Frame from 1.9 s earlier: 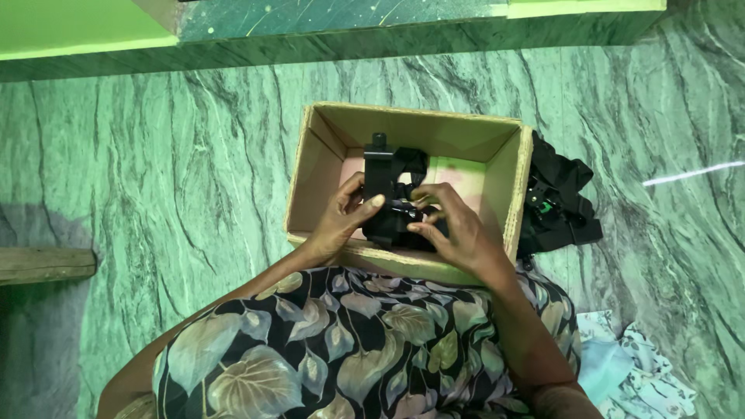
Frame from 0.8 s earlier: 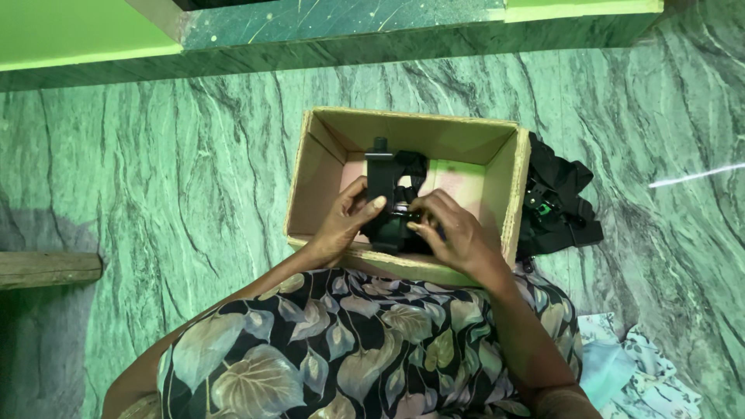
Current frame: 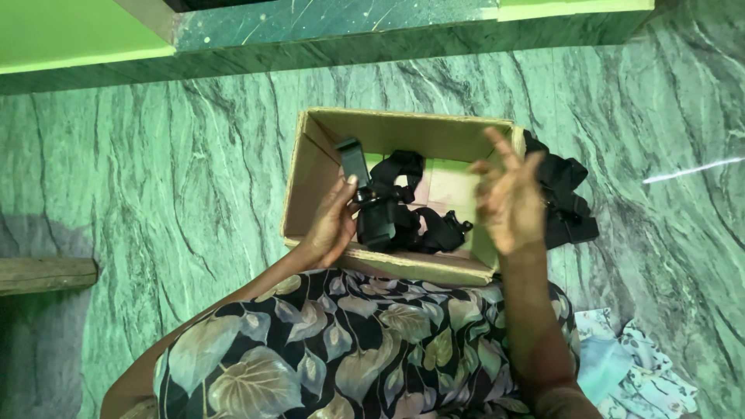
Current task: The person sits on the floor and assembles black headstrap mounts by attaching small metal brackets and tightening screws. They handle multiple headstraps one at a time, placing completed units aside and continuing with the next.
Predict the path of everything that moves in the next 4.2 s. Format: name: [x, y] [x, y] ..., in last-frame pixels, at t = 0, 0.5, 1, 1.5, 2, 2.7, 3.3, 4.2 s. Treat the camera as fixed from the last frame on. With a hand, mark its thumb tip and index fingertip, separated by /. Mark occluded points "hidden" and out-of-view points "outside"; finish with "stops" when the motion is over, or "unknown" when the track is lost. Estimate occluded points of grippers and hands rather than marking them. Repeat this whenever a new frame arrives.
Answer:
black phone clamp bracket: [354, 164] [376, 174] [373, 174] [378, 177] [380, 180] [380, 179] [373, 177] [376, 174]
black-knobbed metal thumbscrew: [397, 197] [416, 211] [415, 208] [415, 210] [414, 215] stops
left hand: [351, 182]/[363, 169] [377, 204]/[382, 187] [377, 201]/[380, 185] [380, 206]/[383, 190] [381, 208]/[383, 193] [380, 206]/[381, 192] [376, 203]/[379, 189] [375, 200]/[380, 191]
right hand: [532, 153]/[484, 135] [416, 218]/[419, 202] [417, 219]/[420, 199] [415, 222]/[415, 203] [410, 230]/[414, 212] [414, 222]/[411, 208] [419, 223]/[424, 189] [417, 231]/[418, 215]

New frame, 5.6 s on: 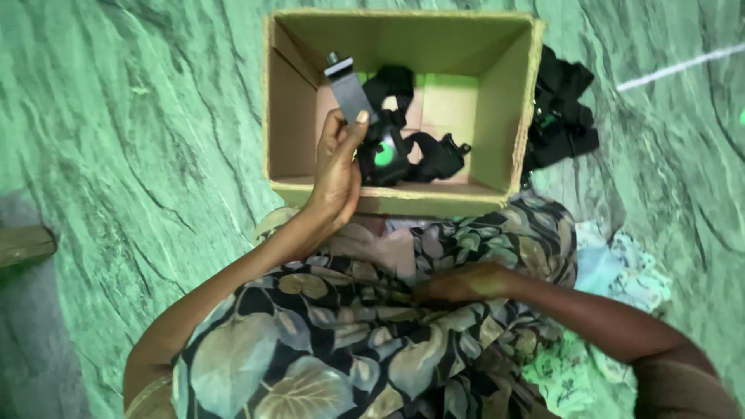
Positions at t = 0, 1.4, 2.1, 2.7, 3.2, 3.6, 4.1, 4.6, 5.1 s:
black phone clamp bracket: [350, 94] [396, 106] [370, 101] [376, 97] [370, 94] [375, 93] [373, 93] [368, 92] [363, 94]
black headstrap with mount plate: [385, 156] [411, 177] [396, 168] [400, 171] [394, 166] [399, 165] [398, 166] [389, 167] [386, 168]
black-knobbed metal thumbscrew: hidden hidden hidden hidden [445, 136] [421, 134] [419, 139] stops
left hand: [363, 119]/[361, 115] [402, 134]/[405, 131] [381, 132]/[384, 126] [369, 122]/[378, 112] [360, 118]/[371, 115] [366, 121]/[378, 116] [361, 118]/[375, 116] [353, 121]/[365, 99] [348, 121]/[360, 107]
right hand: [433, 301]/[411, 298] [421, 257]/[420, 245] [488, 180]/[468, 176] [457, 233]/[451, 225] [465, 153]/[454, 123] [434, 147]/[428, 123] [436, 153]/[432, 126] [436, 158]/[426, 129] [429, 158]/[421, 134]

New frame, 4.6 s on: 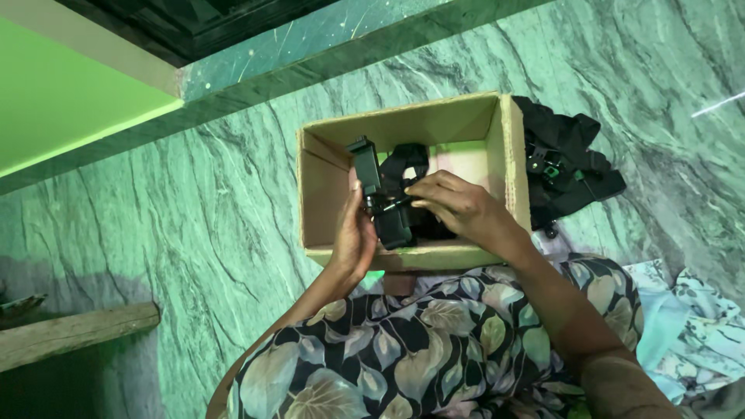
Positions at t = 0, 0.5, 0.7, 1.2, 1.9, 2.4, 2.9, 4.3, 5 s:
black phone clamp bracket: [367, 166] [364, 168] [367, 169] [377, 167] [382, 169] [372, 171] [429, 182] [440, 178] [437, 180]
black headstrap with mount plate: [392, 223] [391, 224] [395, 224] [404, 223] [403, 229] [393, 229] [409, 242] stops
black-knobbed metal thumbscrew: [405, 201] [403, 201] [406, 199] [418, 194] [417, 195] [422, 197] hidden hidden hidden
left hand: [356, 191]/[366, 172] [354, 191]/[364, 179] [357, 193]/[366, 172] [377, 195]/[393, 184] [393, 209]/[395, 189] [373, 195]/[384, 188] [407, 221]/[408, 199] [410, 227]/[410, 205] [415, 231]/[419, 214]
right hand: [425, 213]/[409, 191] [419, 213]/[407, 194] [419, 210]/[409, 188] [424, 187]/[430, 186] [426, 187]/[421, 179] [431, 192]/[435, 186] [426, 187]/[424, 188] [441, 174]/[432, 174] [438, 177]/[434, 175]

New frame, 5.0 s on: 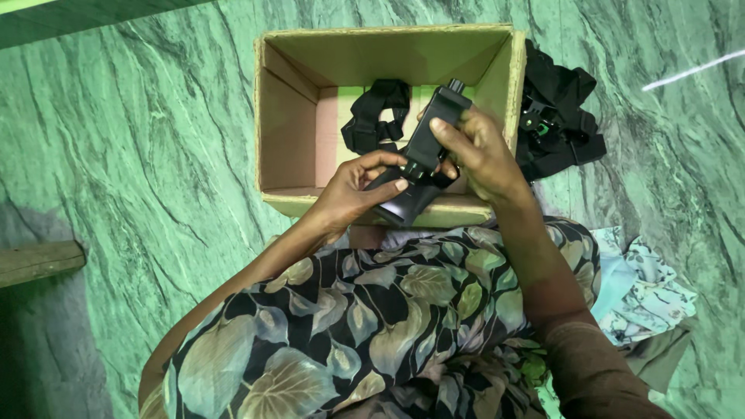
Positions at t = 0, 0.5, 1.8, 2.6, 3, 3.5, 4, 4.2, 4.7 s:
black phone clamp bracket: [435, 128] [459, 114] [429, 139] [424, 124] [416, 129] [403, 133] [379, 119] [365, 116] [358, 116]
black headstrap with mount plate: [402, 201] [403, 201] [398, 201] [396, 197] [400, 201] [388, 202] [383, 190] [377, 191] [370, 200]
black-knobbed metal thumbscrew: hidden hidden hidden hidden hidden hidden [443, 137] [443, 149] [424, 170]
left hand: [404, 187]/[409, 167] [404, 187]/[409, 168] [400, 187]/[406, 168] [390, 171]/[406, 169] [400, 178]/[409, 171] [387, 161]/[406, 168] [363, 144]/[395, 152] [349, 141]/[390, 148] [342, 136]/[385, 161]
right hand: [439, 125]/[432, 123] [462, 113]/[448, 114] [423, 142]/[423, 124] [422, 122]/[417, 116] [414, 130]/[404, 126] [397, 149]/[400, 118] [443, 139]/[430, 109] [432, 155]/[433, 139] [415, 185]/[422, 160]

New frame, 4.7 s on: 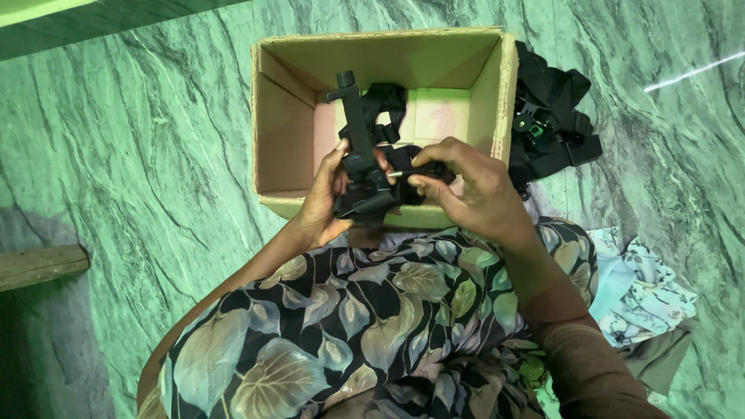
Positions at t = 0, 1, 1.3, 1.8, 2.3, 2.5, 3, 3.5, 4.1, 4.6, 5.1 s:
black phone clamp bracket: [355, 120] [347, 115] [336, 110] [335, 113] [335, 107] [338, 110] [333, 110] [332, 109] [332, 109] [337, 112] [341, 113]
black headstrap with mount plate: [367, 201] [365, 190] [360, 183] [360, 182] [358, 180] [361, 182] [359, 181] [361, 179] [361, 178] [364, 179] [367, 181]
black-knobbed metal thumbscrew: [419, 171] [385, 167] [383, 157] [384, 155] stops
left hand: [339, 139]/[381, 164] [332, 138]/[358, 144] [325, 134]/[355, 134] [331, 136]/[358, 136] [328, 132]/[342, 136] [333, 136]/[344, 135] [329, 134]/[342, 134] [331, 135]/[344, 138] [329, 134]/[342, 144] [332, 137]/[341, 150] [335, 135]/[345, 148]
right hand: [411, 186]/[416, 161] [381, 180]/[375, 150] [391, 171]/[377, 142] [406, 175]/[388, 159] [389, 174]/[397, 150] [389, 170]/[408, 163] [395, 176]/[374, 154] [399, 170]/[390, 149] [402, 164]/[401, 146] [406, 167]/[385, 141] [396, 170]/[386, 152]

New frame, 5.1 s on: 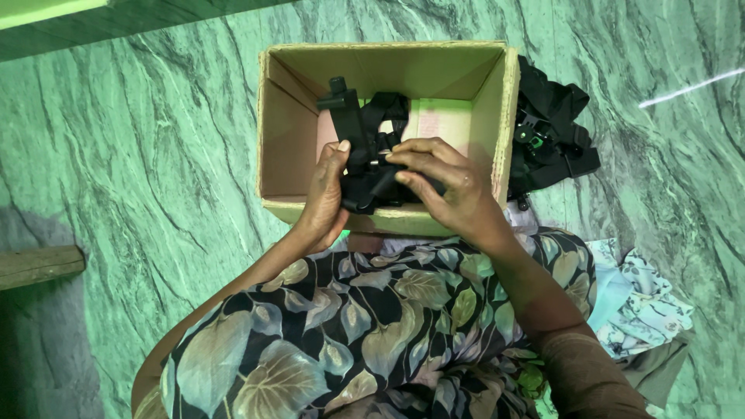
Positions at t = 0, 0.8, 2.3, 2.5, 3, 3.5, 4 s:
black phone clamp bracket: [348, 122] [347, 123] [354, 130] [355, 129] [355, 130] [361, 132] [359, 127]
left hand: [342, 143]/[351, 156] [342, 148]/[360, 151] [357, 157]/[363, 130] [356, 157]/[365, 136] [359, 157]/[357, 147] [364, 161]/[355, 151] [358, 153]/[357, 147]
right hand: [401, 179]/[392, 160] [412, 185]/[396, 161] [398, 187]/[400, 168] [398, 185]/[403, 171] [403, 186]/[398, 161] [413, 175]/[416, 165] [389, 183]/[395, 162]

